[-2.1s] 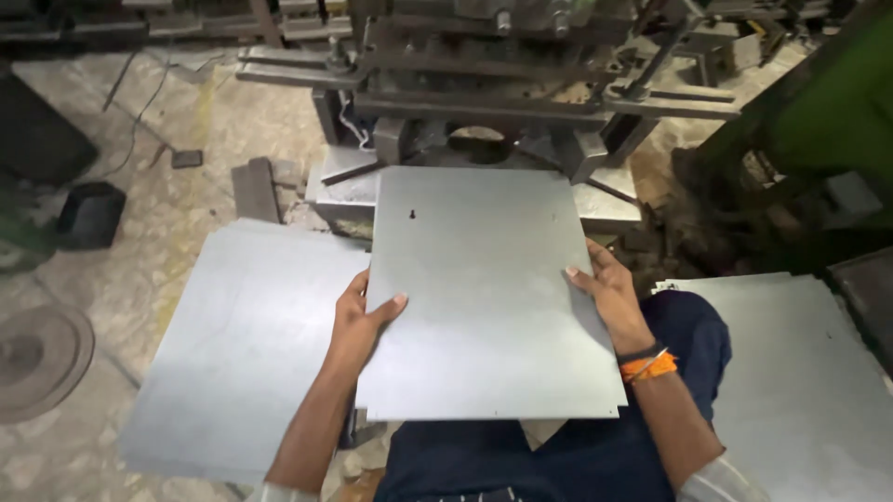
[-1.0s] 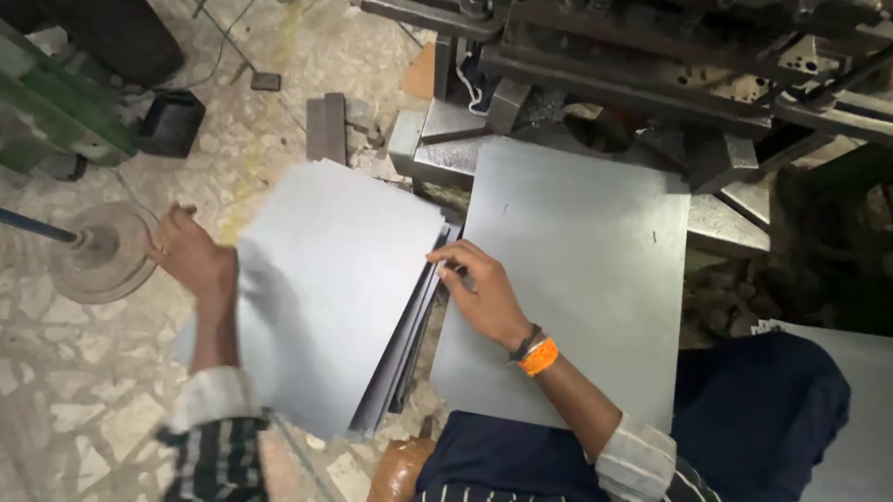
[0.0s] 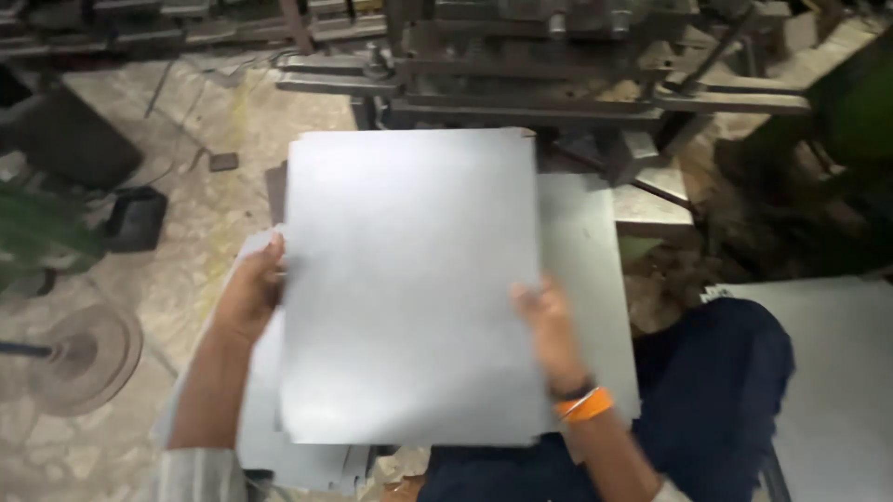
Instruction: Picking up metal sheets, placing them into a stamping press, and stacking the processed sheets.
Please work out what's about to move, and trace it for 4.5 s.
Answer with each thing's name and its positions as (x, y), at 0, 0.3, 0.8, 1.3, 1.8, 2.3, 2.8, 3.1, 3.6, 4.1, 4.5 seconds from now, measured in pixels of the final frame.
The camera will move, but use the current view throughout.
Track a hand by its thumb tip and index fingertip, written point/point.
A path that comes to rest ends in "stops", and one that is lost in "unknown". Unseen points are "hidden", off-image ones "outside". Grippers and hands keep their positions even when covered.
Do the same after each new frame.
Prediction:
grey notched metal sheet: (412, 286) (544, 227) (539, 168) (538, 179) (548, 243) (550, 320) stops
grey notched metal sheet: (262, 397) (262, 397) (262, 397) (262, 397) (262, 397) (262, 397) (245, 317) (409, 268) (553, 190) (530, 165) (525, 165)
left hand: (275, 243)/(284, 253) (432, 235)/(407, 198) (448, 161)/(428, 143) (438, 159)/(427, 147) (451, 259)/(415, 217) (349, 286)/(298, 274) (134, 295)/(130, 318) (290, 265)/(293, 266) (457, 194)/(443, 174) (443, 141)/(430, 125) (435, 137)/(423, 127)
right hand: (520, 280)/(515, 280) (625, 221)/(629, 201) (617, 134)/(618, 126) (614, 138)/(616, 133) (615, 240)/(645, 217) (516, 282)/(539, 226) (395, 327)/(389, 293) (509, 283)/(516, 268) (636, 173)/(637, 164) (615, 132)/(618, 125) (610, 123)/(613, 114)

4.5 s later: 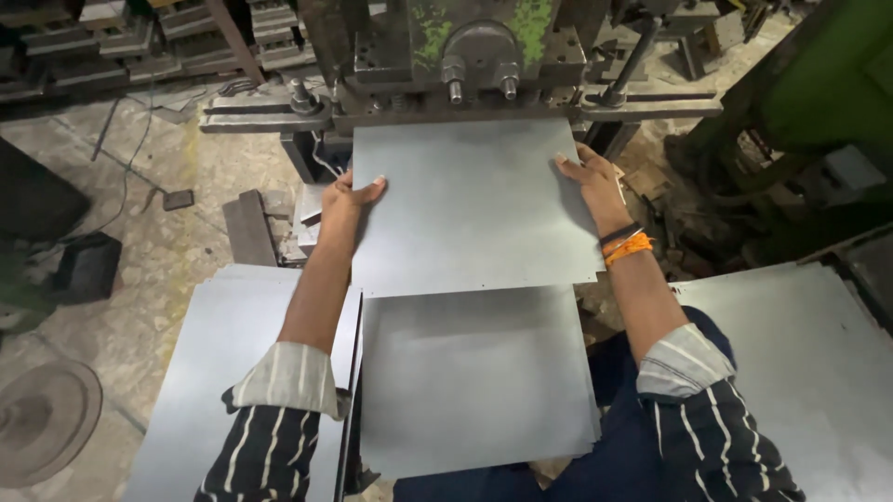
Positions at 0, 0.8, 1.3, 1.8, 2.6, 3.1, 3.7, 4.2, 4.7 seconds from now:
grey notched metal sheet: (472, 206) (454, 320) (454, 320) (454, 320) (454, 320) (454, 320) (454, 320) (454, 320) hidden
grey notched metal sheet: (223, 370) (223, 370) (259, 402) (226, 407) (443, 279) (479, 194) (474, 199) (479, 204) (471, 326)
left hand: (383, 181)/(371, 170) (372, 313)/(326, 289) (178, 356)/(159, 373) (182, 363)/(135, 400) (356, 302)/(328, 266) (402, 194)/(380, 169) (393, 190)/(375, 167) (402, 196)/(379, 175) (408, 336)/(340, 300)
right hand: (554, 157)/(557, 147) (490, 303)/(507, 250) (330, 384)/(320, 357) (332, 390)/(335, 378) (552, 271)/(558, 249) (561, 168)/(561, 151) (565, 165)/(565, 151) (564, 177)/(570, 152) (538, 322)/(597, 271)

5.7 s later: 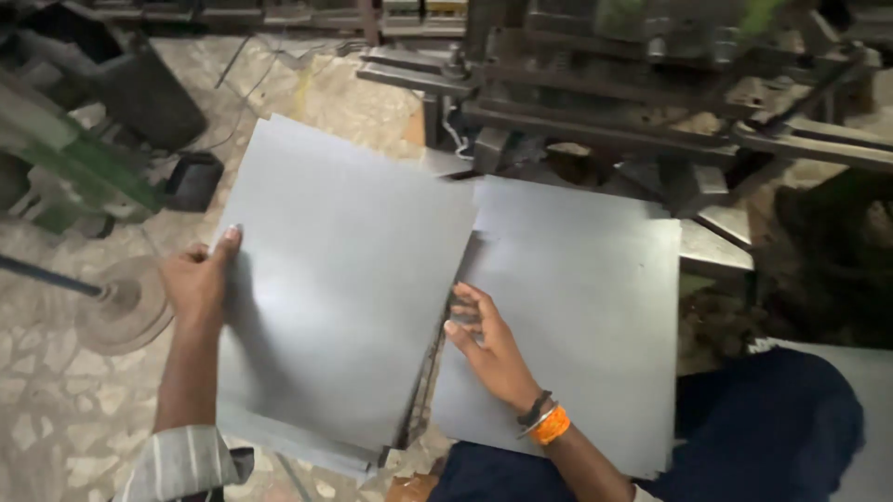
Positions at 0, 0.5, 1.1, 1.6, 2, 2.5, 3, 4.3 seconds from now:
grey notched metal sheet: (342, 279) (647, 258) (664, 219) (693, 325) (687, 244) (655, 179) (625, 183) (582, 350)
left hand: (232, 236)/(224, 267) (483, 250)/(471, 212) (518, 202)/(502, 176) (479, 319)/(440, 286) (499, 222)/(479, 198) (512, 155)/(498, 139) (502, 152)/(491, 139) (467, 313)/(445, 301)
right hand: (451, 331)/(458, 293) (684, 267)/(683, 246) (697, 197)/(695, 185) (688, 353)/(682, 319) (702, 244)/(701, 226) (686, 183)/(692, 173) (677, 181)/(680, 166) (653, 349)/(658, 342)

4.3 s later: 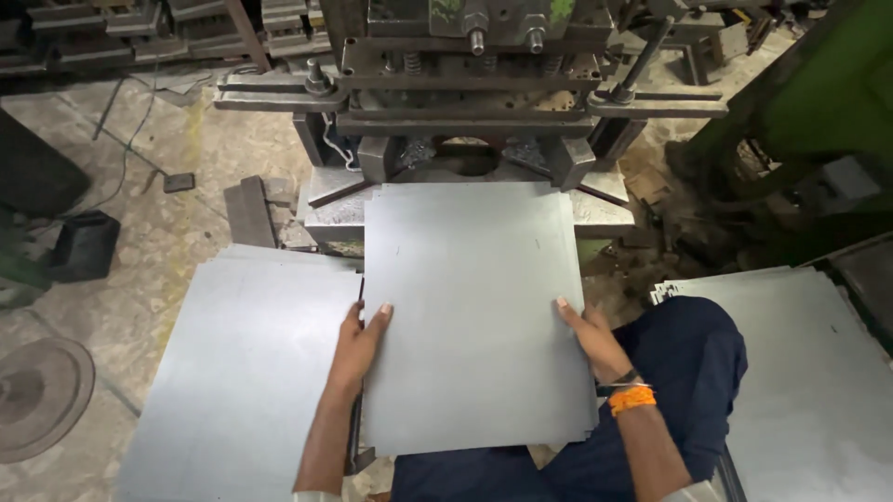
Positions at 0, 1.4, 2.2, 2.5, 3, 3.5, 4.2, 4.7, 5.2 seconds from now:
grey notched metal sheet: (474, 314) (460, 324) (426, 319) (426, 319) (426, 319) (426, 319) (426, 319) (426, 319) hidden
grey notched metal sheet: (237, 376) (237, 376) (237, 376) (265, 392) (196, 353) (470, 245) (469, 187) (466, 191) (441, 290)
left hand: (388, 309)/(369, 303) (374, 308)/(367, 317) (319, 301)/(327, 312) (209, 347)/(156, 368) (72, 328)/(66, 357) (373, 256)/(363, 225) (379, 175)/(364, 159) (372, 174)/(359, 160) (362, 315)/(339, 293)
right hand: (558, 305)/(565, 299) (539, 317)/(542, 293) (491, 304)/(507, 269) (360, 357)/(348, 333) (406, 349)/(396, 321) (569, 234)/(569, 213) (555, 156)/(557, 147) (549, 153)/(550, 142) (539, 279)/(541, 252)

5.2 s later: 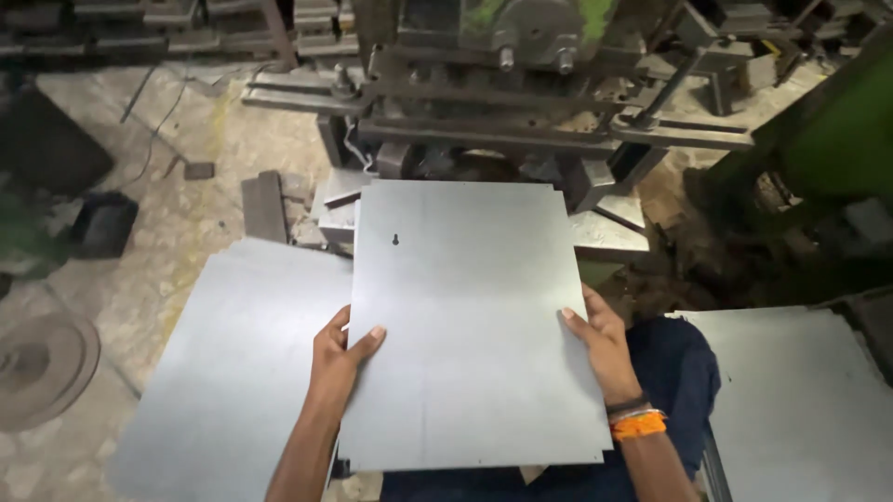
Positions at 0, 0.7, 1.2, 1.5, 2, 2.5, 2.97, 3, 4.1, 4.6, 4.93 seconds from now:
grey notched metal sheet: (472, 323) (471, 415) (471, 415) (471, 415) (471, 415) (471, 415) (471, 415) (471, 415) hidden hidden hidden
grey notched metal sheet: (226, 370) (263, 390) (252, 330) (406, 290) (509, 262) (493, 220) (492, 221) (492, 220) (453, 361) (454, 390) (454, 390)
grey notched metal sheet: hidden hidden (240, 341) (240, 341) (240, 341) (240, 341) (240, 341) (240, 341) (240, 341) (254, 394) (187, 371)
left hand: (381, 335)/(357, 308) (192, 347)/(146, 378) (130, 294)/(134, 314) (296, 265)/(302, 273) (414, 252)/(410, 215) (409, 208)/(399, 202) (404, 204)/(396, 203) (404, 204)/(396, 203) (357, 377)/(341, 334) (178, 336)/(136, 374) (60, 330)/(59, 366)
right hand: (566, 314)/(568, 284) (362, 342)/(354, 300) (349, 327)/(360, 295) (501, 300)/(519, 275) (615, 247)/(617, 233) (580, 188)/(583, 171) (586, 195)/(586, 185) (585, 194)/(585, 185) (546, 355)/(557, 321) (409, 329)/(408, 290) (376, 351)/(371, 325)

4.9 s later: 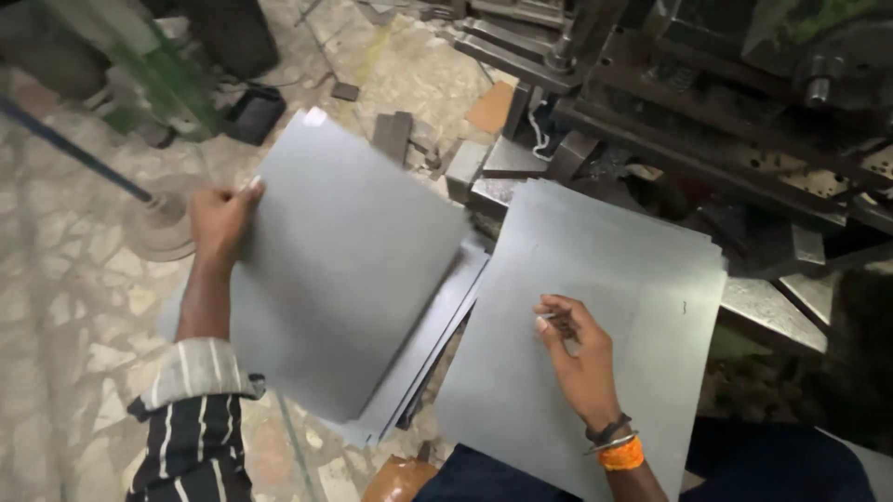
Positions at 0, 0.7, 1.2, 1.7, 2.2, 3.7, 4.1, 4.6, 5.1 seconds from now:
grey notched metal sheet: (342, 265) (737, 326) (785, 249) (795, 245) (818, 247) outside stops
grey notched metal sheet: (419, 349) (419, 349) (419, 349) (419, 349) (419, 349) (408, 260) (884, 344) outside outside
left hand: (260, 187)/(250, 217) (574, 277)/(565, 225) (627, 172)/(614, 145) (623, 167)/(613, 143) (624, 163)/(617, 143) (321, 172)/(306, 198) (575, 264)/(566, 225) (642, 188)/(626, 164) (640, 179)/(629, 162)
right hand: (540, 328)/(543, 300) (799, 354)/(812, 326) (832, 236)/(836, 223) (831, 240)/(838, 227) (832, 234)/(839, 226) (566, 334)/(553, 302) (804, 361)/(827, 328) (855, 254)/(864, 245) (848, 251)/(855, 239)

